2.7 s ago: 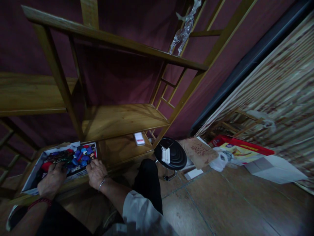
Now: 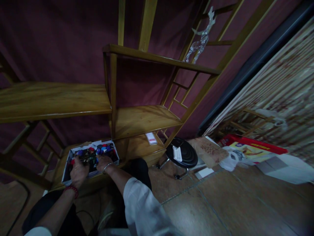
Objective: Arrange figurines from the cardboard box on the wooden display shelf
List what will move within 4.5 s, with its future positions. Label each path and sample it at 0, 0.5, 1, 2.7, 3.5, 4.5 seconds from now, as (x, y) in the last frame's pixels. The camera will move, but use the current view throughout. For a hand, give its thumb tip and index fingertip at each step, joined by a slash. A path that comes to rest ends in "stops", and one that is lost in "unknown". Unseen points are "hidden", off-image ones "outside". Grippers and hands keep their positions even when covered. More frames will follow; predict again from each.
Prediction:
dark green winged figurine: (89, 157) (92, 157) (92, 158) (95, 156) (96, 155) (96, 153)
left hand: (88, 160)/(79, 155) (89, 160)/(85, 152) (90, 163)/(88, 156) (94, 160)/(90, 155) (96, 161)/(95, 158) (93, 162)/(93, 159)
right hand: (97, 167)/(96, 159) (94, 168)/(98, 156) (102, 163)/(100, 158) (99, 153)/(97, 155) (101, 155)/(100, 153) (101, 152)/(100, 150)

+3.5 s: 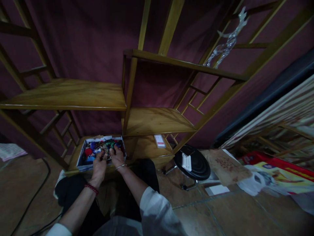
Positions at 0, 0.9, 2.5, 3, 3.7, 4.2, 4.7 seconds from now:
dark green winged figurine: (107, 148) (107, 146) (102, 145) (100, 145) stops
left hand: (106, 153)/(105, 150) (104, 154)/(104, 151) (100, 148)/(96, 142) (98, 145)/(93, 140) (93, 146)/(89, 138) (93, 148)/(90, 138) (93, 148)/(93, 138)
right hand: (111, 149)/(110, 147) (112, 146)/(110, 144) (107, 143)/(106, 144) unknown

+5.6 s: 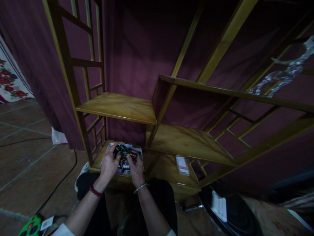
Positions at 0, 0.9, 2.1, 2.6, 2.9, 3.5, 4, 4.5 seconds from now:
left hand: (119, 153)/(118, 143) (118, 152)/(118, 148) (119, 155)/(117, 148) (120, 156)/(118, 147) (120, 156)/(118, 147) (121, 157)/(120, 147) (122, 161)/(121, 150) (125, 166)/(123, 151)
right hand: (129, 155)/(130, 151) (130, 155)/(131, 153) (131, 155)/(128, 153) (132, 156)/(128, 155) (133, 155)/(129, 155) (129, 157)/(128, 160) (134, 156)/(134, 156) (138, 158)/(138, 158)

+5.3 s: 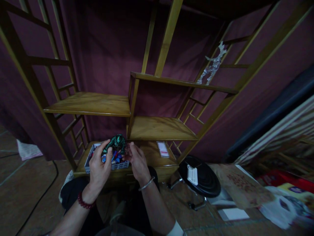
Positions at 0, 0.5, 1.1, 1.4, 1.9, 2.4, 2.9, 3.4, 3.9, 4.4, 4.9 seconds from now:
dark green winged figurine: (117, 144) (124, 142) (131, 140) (133, 139) (140, 137) (146, 136) (154, 131) (167, 126) (178, 119) (196, 110) (213, 95)
left hand: (111, 149)/(109, 141) (118, 146)/(117, 138) (125, 142)/(123, 137) (127, 140)/(126, 135) (135, 141)/(134, 134) (142, 140)/(143, 137) (152, 139)/(151, 132) (162, 133)/(164, 127) (174, 124)/(177, 118) (190, 115)/(193, 109) (205, 103)/(209, 96)
right hand: (131, 143)/(124, 145) (133, 149)/(132, 143) (138, 149)/(137, 144) (138, 151)/(139, 144) (143, 149)/(143, 143) (149, 147)/(147, 143) (156, 142)/(152, 139) (167, 137)/(162, 133) (191, 127)/(182, 123) (221, 109)/(202, 108) (245, 90)/(222, 94)

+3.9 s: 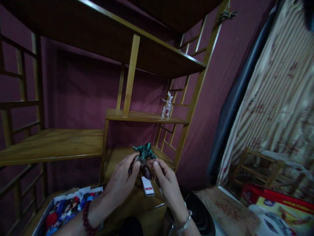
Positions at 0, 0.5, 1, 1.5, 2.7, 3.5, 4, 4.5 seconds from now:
dark green winged figurine: (144, 155) (154, 147) (162, 135) (165, 124) (159, 98) (150, 101) stops
left hand: (138, 162)/(142, 154) (149, 153)/(153, 146) (157, 143)/(161, 135) (161, 131)/(164, 124) (155, 104)/(154, 98) (146, 104)/(146, 100) (147, 105)/(147, 104) (146, 105)/(144, 103)
right hand: (154, 162)/(149, 158) (169, 146)/(160, 143) (177, 132)/(168, 133) (177, 121)/(172, 122) (167, 97)/(168, 95) (156, 98)/(156, 97) (156, 99)/(157, 98) (154, 99)/(154, 99)

